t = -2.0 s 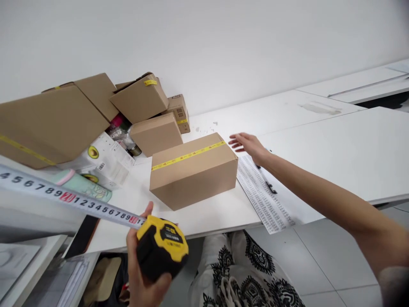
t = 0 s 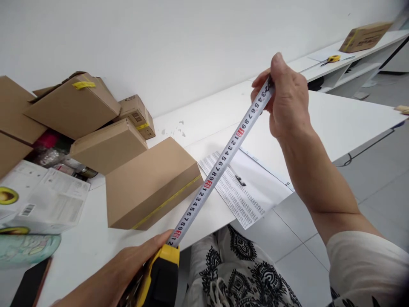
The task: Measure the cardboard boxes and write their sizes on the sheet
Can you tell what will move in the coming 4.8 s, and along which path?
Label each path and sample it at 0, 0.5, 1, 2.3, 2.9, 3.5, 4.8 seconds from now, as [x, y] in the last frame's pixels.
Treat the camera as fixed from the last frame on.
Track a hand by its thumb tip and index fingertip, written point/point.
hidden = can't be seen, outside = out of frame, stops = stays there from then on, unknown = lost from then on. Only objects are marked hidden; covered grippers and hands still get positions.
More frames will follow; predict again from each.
yellow and black tape measure: [158, 278] [172, 259] hidden [140, 185] stops
black and clear pen: [236, 175] [236, 175] [236, 175] [243, 156] [250, 150] stops
right hand: [285, 43]/[252, 91] [232, 119]/[225, 149] [217, 144]/[217, 154] [227, 154]/[226, 157] [231, 160]/[238, 161] [232, 163]/[238, 164] [232, 163]/[239, 164]

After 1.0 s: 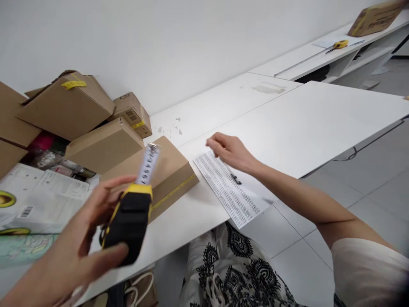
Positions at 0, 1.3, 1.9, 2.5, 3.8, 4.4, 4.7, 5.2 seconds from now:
black and clear pen: [231, 175] [237, 155] [245, 148] stops
right hand: [207, 144]/[209, 154] [221, 153]/[221, 155] [226, 159]/[233, 160] [227, 162]/[233, 163] stops

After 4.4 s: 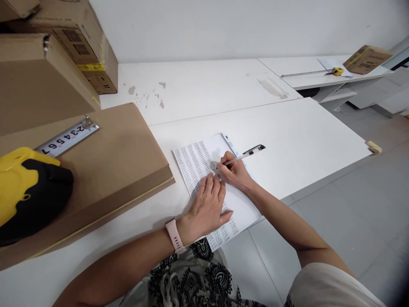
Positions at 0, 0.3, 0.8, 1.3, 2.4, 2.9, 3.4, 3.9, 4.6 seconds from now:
black and clear pen: [240, 157] [241, 156] [241, 157] [241, 157] [242, 155] [242, 155] [242, 155] [249, 157] [220, 175]
right hand: [217, 164]/[224, 167] [217, 163]/[224, 166] [217, 163]/[224, 166] [217, 163]/[224, 166] [218, 163]/[225, 165] [219, 163]/[225, 165] [219, 163]/[225, 165] [222, 155]/[226, 157] [227, 153]/[222, 141]

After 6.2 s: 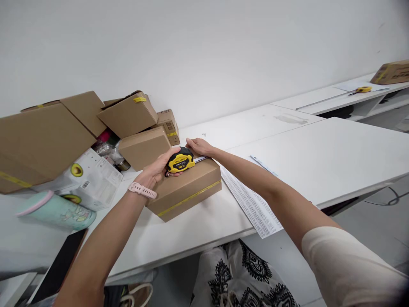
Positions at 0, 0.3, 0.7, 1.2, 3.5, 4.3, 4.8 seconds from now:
yellow and black tape measure: [180, 161] [172, 166] [100, 209] [97, 205] [169, 256] [253, 249] [254, 250]
left hand: [182, 147]/[184, 154] [172, 153]/[175, 160] [94, 199]/[102, 203] [90, 193]/[97, 197] [152, 262]/[171, 233] [253, 269]/[238, 208] [259, 278]/[234, 209]
right hand: [185, 138]/[186, 150] [186, 147]/[189, 151] [186, 148]/[189, 153] [186, 148]/[190, 153] [195, 127]/[191, 126] [186, 149]/[186, 147] [186, 144]/[185, 142]

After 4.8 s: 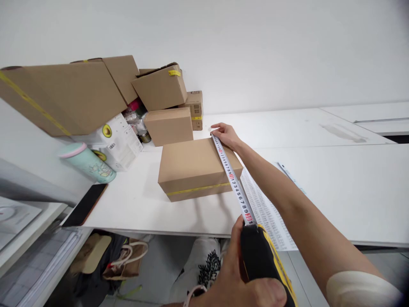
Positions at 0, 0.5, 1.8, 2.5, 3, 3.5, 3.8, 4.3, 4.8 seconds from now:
yellow and black tape measure: [263, 261] [158, 235] [243, 262] [268, 267] [253, 197] [259, 192] [257, 190] stops
left hand: [282, 305]/[253, 214] [159, 235]/[149, 202] unknown
right hand: [212, 131]/[211, 128] [247, 163]/[241, 158] [214, 120]/[210, 124] [209, 134]/[212, 133] [213, 134]/[215, 133] [211, 135]/[212, 132] stops

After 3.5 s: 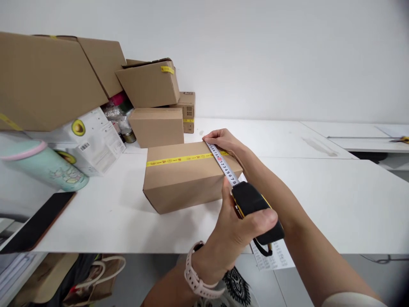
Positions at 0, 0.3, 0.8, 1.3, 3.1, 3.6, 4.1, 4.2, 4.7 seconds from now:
yellow and black tape measure: [258, 212] [255, 210] [255, 211] [252, 209] [187, 158] stops
left hand: [281, 210]/[249, 176] [275, 206]/[246, 176] [273, 206]/[247, 176] [271, 204]/[246, 172] unknown
right hand: [206, 143]/[207, 139] [204, 139]/[207, 141] [205, 140]/[207, 141] [205, 140]/[207, 141] [283, 180]/[272, 183] [279, 176]/[267, 174] [264, 181]/[263, 182] [264, 181]/[263, 184] [258, 188]/[262, 192]

